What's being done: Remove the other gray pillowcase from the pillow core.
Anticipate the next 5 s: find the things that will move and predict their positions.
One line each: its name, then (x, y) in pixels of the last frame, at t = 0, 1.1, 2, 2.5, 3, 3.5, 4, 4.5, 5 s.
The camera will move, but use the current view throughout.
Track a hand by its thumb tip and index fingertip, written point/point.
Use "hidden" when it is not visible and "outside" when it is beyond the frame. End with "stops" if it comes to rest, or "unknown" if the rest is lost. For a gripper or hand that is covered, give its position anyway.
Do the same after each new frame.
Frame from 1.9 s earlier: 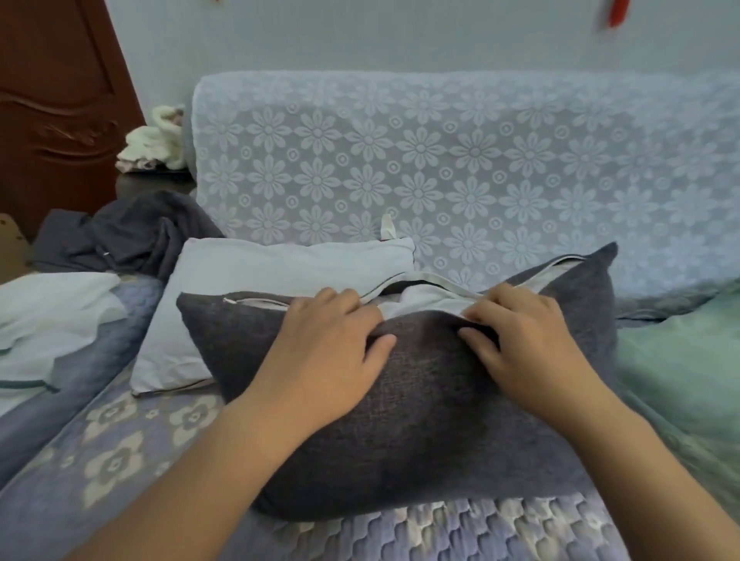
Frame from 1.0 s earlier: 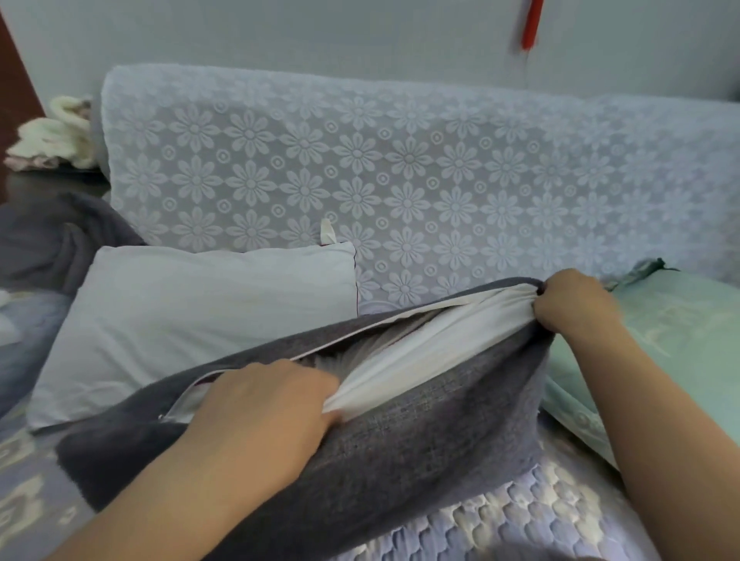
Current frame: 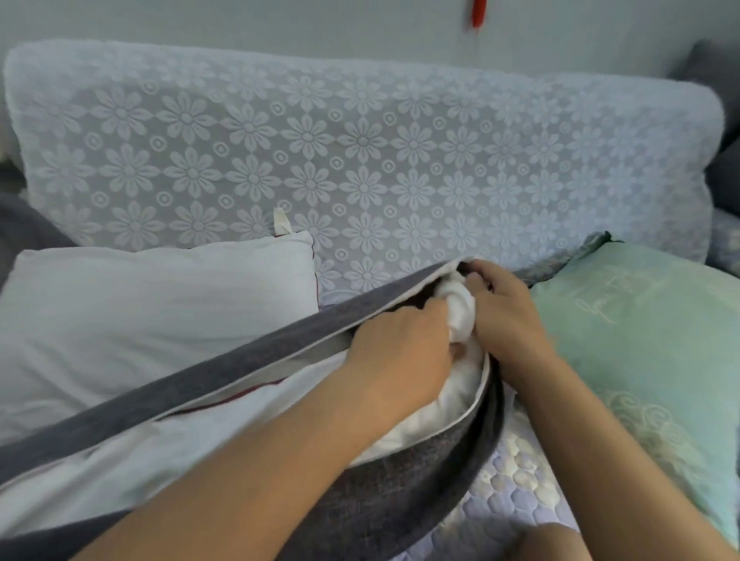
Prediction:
dark gray pillowcase: (376, 486) (287, 476) outside (440, 394) (426, 402) (510, 471) (499, 352) (478, 366) (478, 366)
white pillow core with red piping: (324, 405) (287, 317) (315, 185) (258, 339) (180, 389) (191, 319) (159, 379) (148, 364) (158, 251)
left hand: (458, 336)/(437, 315) (274, 263)/(276, 255) outside (155, 199)/(160, 106) (182, 269)/(230, 248) outside outside outside outside
right hand: (464, 275)/(450, 270) (368, 316)/(367, 314) (503, 249)/(501, 260) (392, 192)/(356, 164) (337, 272)/(378, 255) (594, 305)/(605, 304) (565, 131)/(562, 129) (327, 315)/(299, 255) (261, 161)/(283, 154)

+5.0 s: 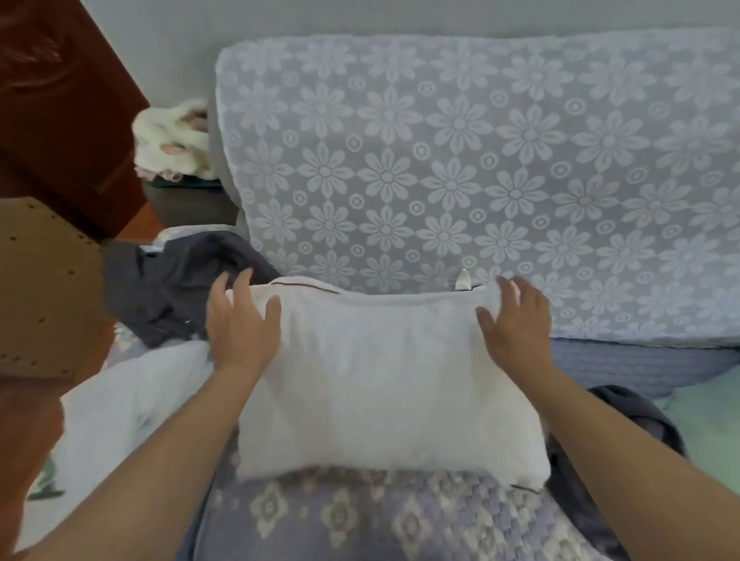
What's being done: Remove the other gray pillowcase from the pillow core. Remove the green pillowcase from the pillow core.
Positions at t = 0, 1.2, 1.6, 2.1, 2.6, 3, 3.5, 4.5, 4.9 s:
dark gray pillowcase: (624, 445) (624, 445) (615, 470) (728, 511) outside outside outside outside outside
white pillow core with red piping: (387, 382) (359, 419) (400, 373) stops
green pillowcase: (708, 422) (708, 422) (708, 422) (708, 422) (708, 422) (708, 422) (708, 422) (708, 422) outside
left hand: (272, 302)/(248, 278) (352, 379)/(350, 365) (473, 459)/(455, 424) outside/(650, 541) outside outside (478, 553)/outside outside outside
right hand: (483, 309)/(501, 285) (502, 421)/(518, 413) (662, 525)/(657, 501) outside outside outside outside/(693, 554) outside outside

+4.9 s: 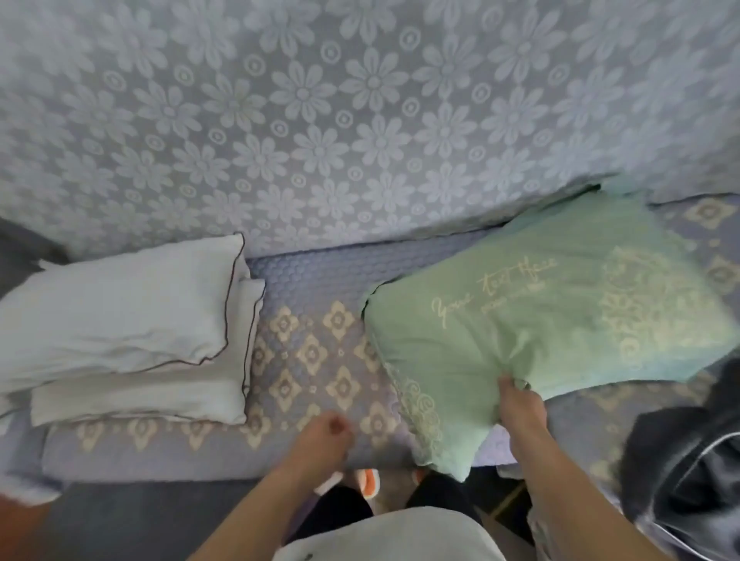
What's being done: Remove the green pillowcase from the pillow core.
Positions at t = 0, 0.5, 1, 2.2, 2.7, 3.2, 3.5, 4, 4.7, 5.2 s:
green pillowcase: (532, 307) (385, 363) (283, 379) (397, 225) (425, 344) (418, 335) (378, 350) (391, 378) (340, 326) (252, 302)
cream pillow core: (532, 307) (384, 363) (276, 382) (392, 225) (425, 344) (425, 344) (385, 340) (399, 397) (389, 337) (418, 359)
left hand: (354, 436)/(354, 436) (233, 346)/(216, 315) (173, 152)/(170, 213) outside (263, 434)/(272, 436) (254, 464)/(264, 456) (306, 381)/(314, 370) (338, 376)/(342, 365) (261, 338)/(287, 326) (300, 347)/(300, 353)
right hand: (508, 376)/(502, 399) (450, 281)/(458, 334) (120, 450)/(282, 277) (711, 236)/(680, 259) (454, 406)/(456, 402) (386, 352)/(379, 332) (420, 427)/(393, 411) (411, 477)/(398, 460) (502, 304)/(499, 270) (419, 228)/(406, 176)

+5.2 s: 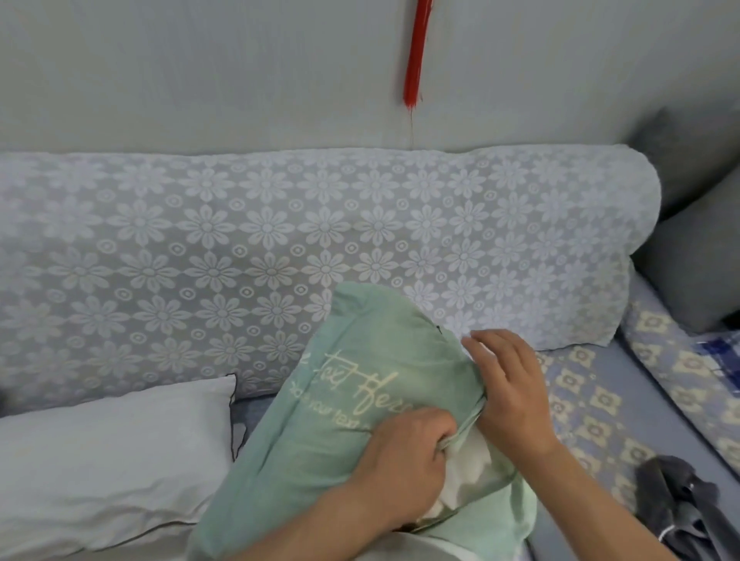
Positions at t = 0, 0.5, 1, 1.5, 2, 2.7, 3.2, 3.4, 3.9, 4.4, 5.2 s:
green pillowcase: (358, 422) (358, 401) (367, 392) (380, 391) (376, 389) (352, 413) (340, 420) (332, 431) (312, 436) (347, 472) (342, 471)
cream pillow core: (462, 468) (427, 454) (400, 467) (424, 470) (424, 467) (436, 477) (421, 469) (408, 464) (396, 445) (447, 460) (461, 447)
left hand: (429, 444)/(435, 447) (394, 407)/(394, 376) (399, 409)/(396, 349) (422, 404)/(422, 361) (412, 408)/(425, 397) (426, 432)/(440, 386) (396, 418)/(407, 417) (400, 415)/(417, 409) (324, 373)/(326, 367) (386, 401)/(383, 420) (391, 430)/(378, 409)
right hand: (482, 363)/(476, 335) (429, 375)/(414, 342) (422, 401)/(410, 399) (459, 402)/(445, 385) (473, 405)/(463, 360) (459, 407)/(432, 370) (439, 403)/(440, 395) (404, 457)/(419, 418) (439, 448)/(468, 460) (482, 406)/(482, 394) (397, 499)/(394, 469)

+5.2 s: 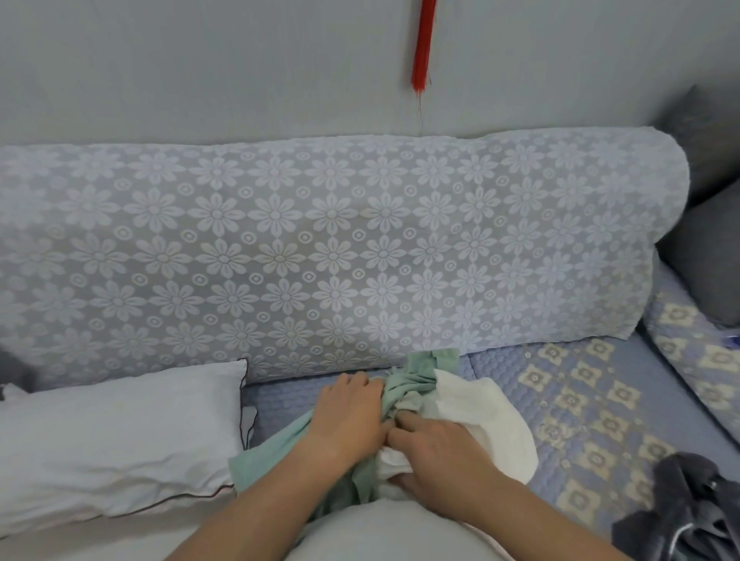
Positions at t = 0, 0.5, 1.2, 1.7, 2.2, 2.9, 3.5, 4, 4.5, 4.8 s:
green pillowcase: (341, 451) (331, 444) (344, 419) (336, 415) (427, 438) (347, 414) (381, 437) (371, 434) (385, 471) (378, 455)
cream pillow core: (462, 434) (439, 424) (438, 403) (427, 399) (458, 284) (389, 366) (387, 320) (313, 294) (401, 309) (485, 341)
left hand: (389, 412)/(378, 392) (324, 387)/(318, 383) (341, 444)/(344, 423) (282, 460)/(285, 452) (350, 373)/(350, 363) (387, 465)/(412, 417) (376, 443)/(376, 441) (377, 473)/(378, 451) (350, 363)/(345, 360) (358, 379)/(325, 346)
right hand: (392, 479)/(391, 451) (454, 418)/(461, 412) (401, 485)/(383, 453) (453, 401)/(439, 397) (509, 244)/(518, 257) (433, 297)/(440, 305) (453, 369)/(455, 360) (433, 234)/(433, 233) (443, 347)/(430, 320) (570, 388)/(549, 354)

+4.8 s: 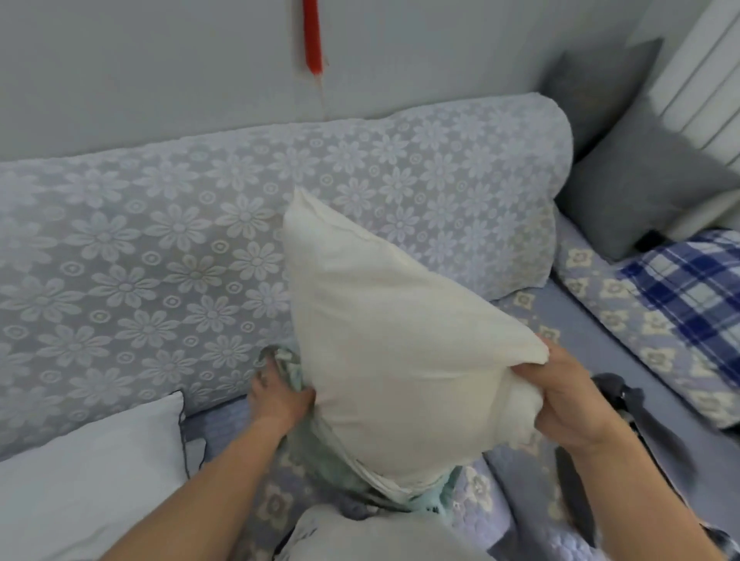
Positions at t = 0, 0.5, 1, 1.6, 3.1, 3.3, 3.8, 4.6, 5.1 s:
green pillowcase: (341, 457) (356, 452) (312, 452) (257, 467) (386, 394) (411, 409) (422, 310) (350, 235) (417, 208)
cream pillow core: (405, 353) (522, 418) (484, 430) (425, 421) (543, 464) (543, 464) (437, 473) (316, 419) (371, 396)
left hand: (307, 386)/(266, 359) (354, 454)/(369, 427) (355, 422)/(333, 430) (291, 438)/(270, 451) (316, 295)/(302, 336) (405, 293)/(388, 290) (278, 300)/(292, 329) (293, 362)/(285, 319) (291, 378)/(274, 372)
right hand: (501, 357)/(478, 329) (426, 352)/(419, 328) (387, 423)/(393, 433) (417, 395)/(406, 393) (428, 342)/(421, 307) (377, 329)/(383, 337) (456, 185)/(444, 189) (321, 24)/(307, 30) outside

